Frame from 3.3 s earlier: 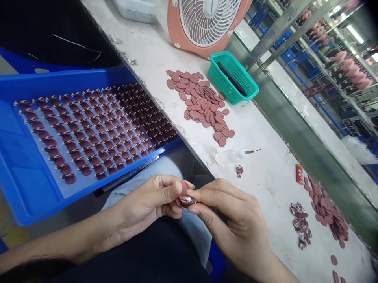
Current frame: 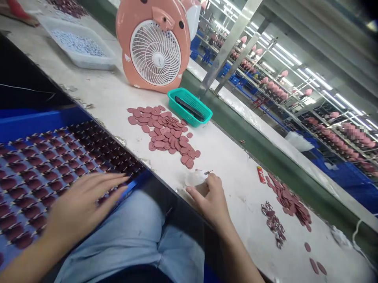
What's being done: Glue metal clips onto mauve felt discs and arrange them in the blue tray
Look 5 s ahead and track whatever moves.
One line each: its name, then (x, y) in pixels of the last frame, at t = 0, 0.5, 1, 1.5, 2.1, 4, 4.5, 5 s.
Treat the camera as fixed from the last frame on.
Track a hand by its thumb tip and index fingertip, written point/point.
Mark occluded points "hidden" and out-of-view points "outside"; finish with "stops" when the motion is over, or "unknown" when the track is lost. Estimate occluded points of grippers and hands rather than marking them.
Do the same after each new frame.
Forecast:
clear glue bottle with needle tip: (196, 178) (207, 200) (209, 201) (216, 196) (185, 209) (209, 249) (206, 248) (215, 248)
mauve felt disc: hidden hidden hidden (187, 181) (157, 213) (150, 219) stops
left hand: (125, 189)/(128, 181) (186, 161)/(186, 159) (180, 166)/(184, 162) (185, 175)/(186, 181) (163, 217)/(162, 207) (150, 222)/(157, 208) (148, 226)/(156, 209) (147, 226)/(156, 209)
right hand: (189, 187)/(197, 180) (197, 204)/(202, 195) (197, 203)/(202, 195) (205, 198)/(208, 189) (183, 207)/(183, 197) (201, 264)/(198, 233) (199, 261)/(196, 232) (198, 261)/(204, 223)

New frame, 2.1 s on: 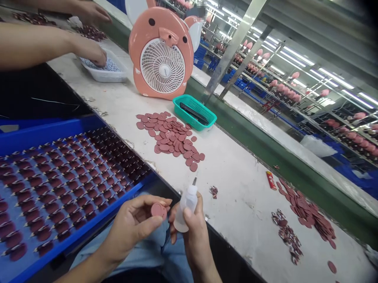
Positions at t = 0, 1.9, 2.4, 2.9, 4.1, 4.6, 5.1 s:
clear glue bottle with needle tip: (186, 209) (208, 250) (204, 248) (215, 251) (213, 166) (212, 171) (212, 171)
mauve felt disc: (159, 211) (152, 216) (151, 217) (151, 218) hidden hidden (168, 194)
left hand: (164, 215)/(164, 206) (151, 219)/(158, 206) (149, 222)/(158, 208) (149, 222)/(158, 208) unknown
right hand: (183, 207)/(185, 198) (198, 263)/(197, 234) (196, 260)/(195, 233) (197, 262)/(205, 225) (205, 175)/(210, 162) (262, 147)/(264, 147) (273, 146)/(269, 145)

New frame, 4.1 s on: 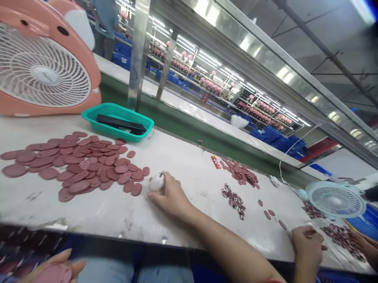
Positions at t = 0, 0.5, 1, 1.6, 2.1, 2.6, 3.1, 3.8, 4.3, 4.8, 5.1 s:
mauve felt disc: hidden hidden (77, 277) outside outside outside outside hidden outside outside outside
small metal clip: hidden hidden (206, 140) outside outside outside outside hidden outside outside outside
right hand: (148, 199)/(152, 180) (203, 140)/(204, 139) (204, 140)/(202, 140) outside outside outside outside unknown

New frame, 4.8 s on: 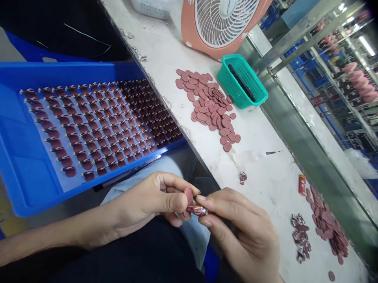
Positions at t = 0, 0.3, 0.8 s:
small metal clip: (198, 211) (196, 210) (192, 205)
right hand: (203, 215)/(197, 203) (198, 213)/(194, 206) (195, 208)/(190, 204)

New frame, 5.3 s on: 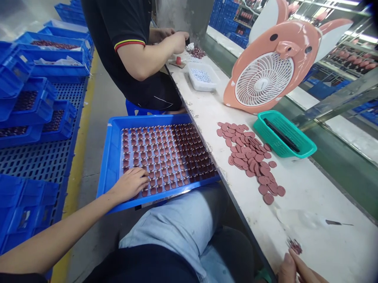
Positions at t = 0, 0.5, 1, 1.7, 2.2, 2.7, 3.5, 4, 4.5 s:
left hand: (146, 182)/(148, 184) (166, 176)/(170, 175) (172, 175)/(175, 174) (191, 174)/(190, 169) (192, 175)/(190, 171) (208, 169)/(209, 164) (210, 171)/(210, 166) (210, 170)/(211, 166) (208, 170)/(208, 164)

